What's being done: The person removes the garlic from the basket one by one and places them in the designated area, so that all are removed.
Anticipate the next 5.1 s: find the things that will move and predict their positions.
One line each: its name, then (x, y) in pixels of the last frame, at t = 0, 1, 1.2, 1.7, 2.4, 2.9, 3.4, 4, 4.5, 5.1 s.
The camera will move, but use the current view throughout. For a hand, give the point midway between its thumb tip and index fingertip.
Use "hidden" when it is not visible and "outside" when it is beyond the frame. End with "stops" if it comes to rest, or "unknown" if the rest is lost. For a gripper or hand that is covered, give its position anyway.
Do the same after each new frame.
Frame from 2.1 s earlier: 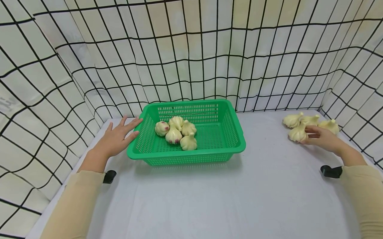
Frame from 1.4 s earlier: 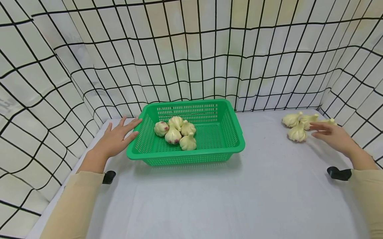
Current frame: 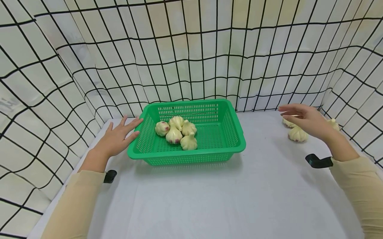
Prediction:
right hand: (272, 114) (240, 105) (235, 103) (220, 100) (204, 96) (196, 99) (187, 109) (183, 125) (182, 126) (180, 125)

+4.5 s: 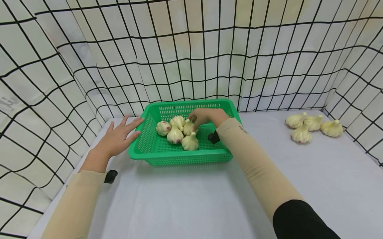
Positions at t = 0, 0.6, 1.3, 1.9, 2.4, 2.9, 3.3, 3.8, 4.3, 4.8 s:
pale garlic bulb: (189, 127) (189, 127) (189, 127) (195, 124) (200, 120) (201, 118) (200, 116) (203, 112) (207, 111) (212, 109)
right hand: (183, 125) (181, 125) (181, 125) (187, 121) (192, 119) (192, 117) (191, 116) (194, 112) (198, 112) (203, 109)

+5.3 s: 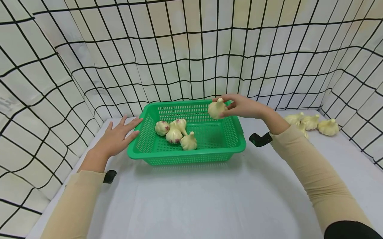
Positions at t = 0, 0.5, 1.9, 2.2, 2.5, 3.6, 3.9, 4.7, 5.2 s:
pale garlic bulb: (217, 109) (229, 109) (266, 114) (274, 115) (282, 116) (311, 119) (317, 121) (322, 128) (320, 131)
right hand: (208, 109) (220, 110) (257, 113) (265, 114) (273, 114) (303, 116) (313, 118) (319, 125) (315, 129)

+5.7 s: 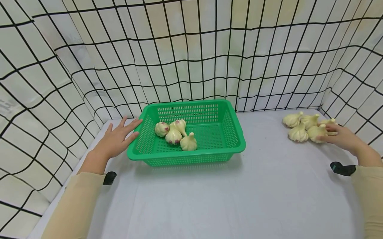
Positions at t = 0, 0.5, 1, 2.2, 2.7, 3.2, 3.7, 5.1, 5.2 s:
right hand: (312, 131) (311, 131) (313, 130) (318, 129) (321, 121) (310, 116) (291, 116) (235, 119) (232, 120)

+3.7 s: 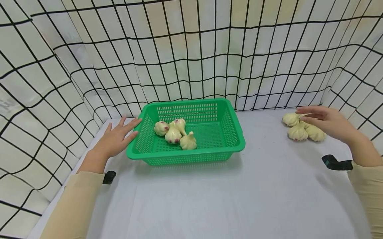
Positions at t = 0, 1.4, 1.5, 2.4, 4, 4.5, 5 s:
right hand: (291, 115) (235, 118) (232, 119) (197, 129) (181, 115) (179, 133) (180, 138)

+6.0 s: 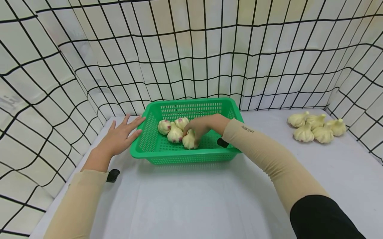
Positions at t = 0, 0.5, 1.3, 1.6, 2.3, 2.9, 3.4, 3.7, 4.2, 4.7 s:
pale garlic bulb: (190, 139) (191, 139) (187, 143) (186, 142) (191, 134) (196, 126) (203, 120) (208, 120) (221, 119) (236, 121)
right hand: (182, 142) (183, 141) (179, 145) (179, 145) (184, 136) (187, 128) (193, 122) (198, 121) (212, 121) (228, 122)

